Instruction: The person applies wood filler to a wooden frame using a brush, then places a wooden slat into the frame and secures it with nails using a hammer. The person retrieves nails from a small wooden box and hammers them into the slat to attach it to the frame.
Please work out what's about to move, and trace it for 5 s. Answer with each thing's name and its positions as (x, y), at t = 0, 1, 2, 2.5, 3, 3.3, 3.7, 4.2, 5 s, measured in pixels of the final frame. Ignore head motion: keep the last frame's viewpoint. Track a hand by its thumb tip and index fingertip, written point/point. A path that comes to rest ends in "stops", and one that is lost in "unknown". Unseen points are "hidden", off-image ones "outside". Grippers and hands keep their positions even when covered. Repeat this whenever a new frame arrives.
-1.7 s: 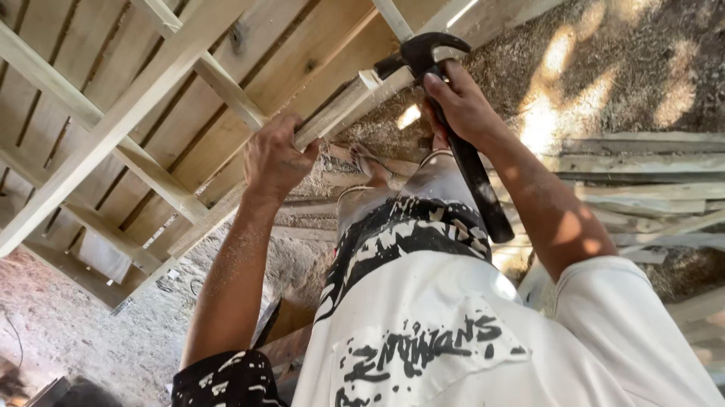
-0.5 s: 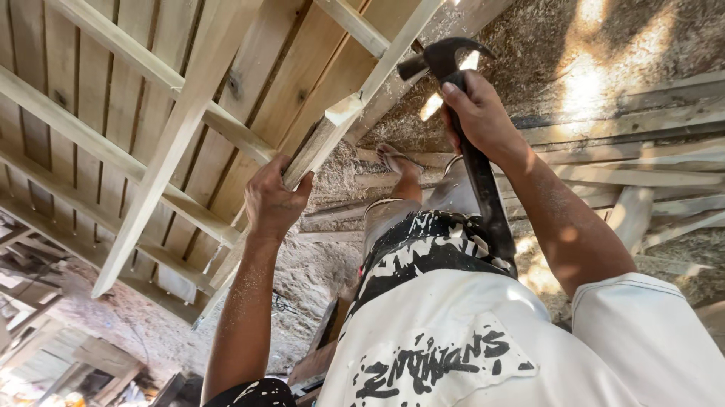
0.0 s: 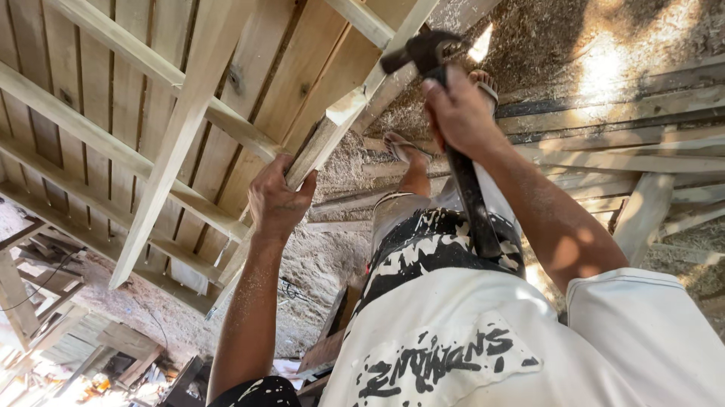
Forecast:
black claw hammer: (454, 136) (456, 111) (445, 132) (470, 112) (426, 132) (459, 124) (431, 141) (475, 132) (466, 51)
short pale wooden slat: (290, 177) (293, 178) (290, 179) (292, 178) (290, 175) (287, 172) (288, 172) (287, 170) (290, 141)
left hand: (311, 168)/(297, 162) (313, 172)/(299, 167) (310, 174)/(295, 164) (309, 172)/(296, 165) (307, 172)/(292, 160) (303, 173)/(286, 158) (305, 168)/(287, 155) (307, 162)/(293, 157) (297, 104)/(305, 104)
right hand: (421, 94)/(427, 105) (430, 72)/(431, 71) (411, 77)/(417, 83) (435, 50)/(433, 65) (405, 86)/(406, 95) (440, 56)/(435, 82) (389, 92)/(390, 102) (447, 50)/(448, 82) outside/(385, 5)

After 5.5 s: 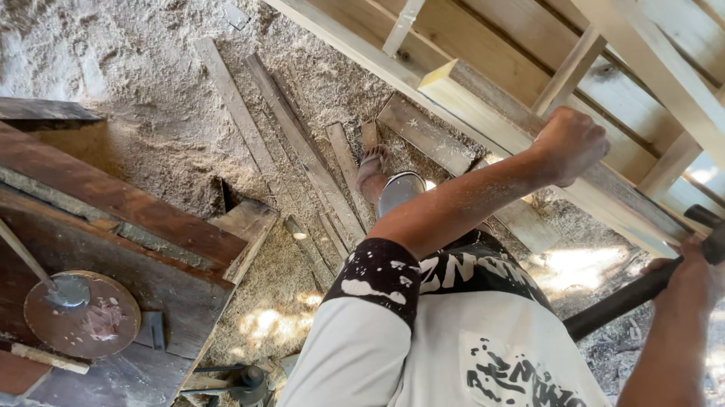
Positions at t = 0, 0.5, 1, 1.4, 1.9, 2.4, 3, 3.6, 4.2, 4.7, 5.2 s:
black claw hammer: (663, 277) (670, 277) (660, 278) (591, 311) (591, 299) (561, 277) (578, 274) (647, 314) (633, 312) (619, 318) (646, 317)
short pale wooden slat: (557, 158) (554, 156) (551, 162) (507, 148) (512, 145) (523, 154) (514, 150) (511, 143) (519, 152) (551, 167) (552, 159)
left hand: (589, 153)/(585, 148) (584, 151)/(577, 154) (563, 156)/(568, 148) (520, 174)/(521, 154) (531, 173)/(532, 159) (543, 183)/(544, 168) (536, 172)/(533, 161) (530, 170)/(529, 157) (539, 180)/(537, 166) (562, 209)/(580, 189) (548, 179)/(567, 158)
right hand: (691, 240)/(700, 241) (693, 241)/(714, 245) (686, 243)/(697, 245) (632, 307)/(615, 300) (623, 289)/(605, 279) (588, 252)/(571, 256) (601, 249)/(586, 253) (670, 297)/(667, 291) (663, 292)/(660, 290) (660, 291)/(652, 290) unknown

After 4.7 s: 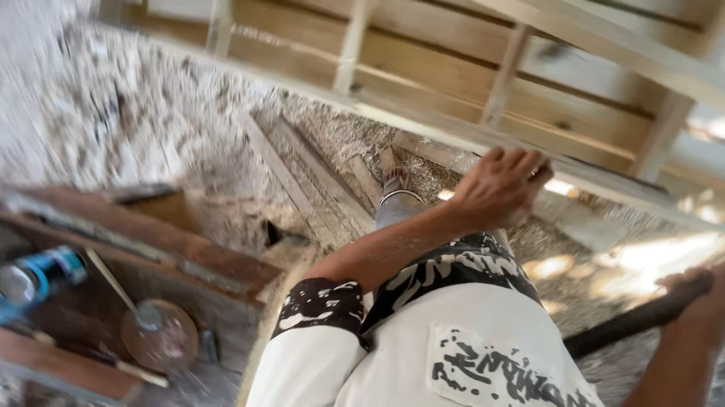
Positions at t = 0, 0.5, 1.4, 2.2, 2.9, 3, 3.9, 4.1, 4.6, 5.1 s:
black claw hammer: (668, 305) (691, 299) outside (655, 288) (595, 267) (653, 288) (625, 272) (645, 277) (598, 257) (627, 271)
short pale wooden slat: (510, 153) (503, 145) (485, 146) (492, 155) (490, 153) (491, 155) (488, 147) stops
left hand: (533, 191)/(545, 167) (509, 165)/(519, 140) (459, 206)/(460, 203) (525, 171)/(522, 160) (519, 172)/(519, 165) (522, 172)/(524, 164) (518, 168)/(515, 152) stops

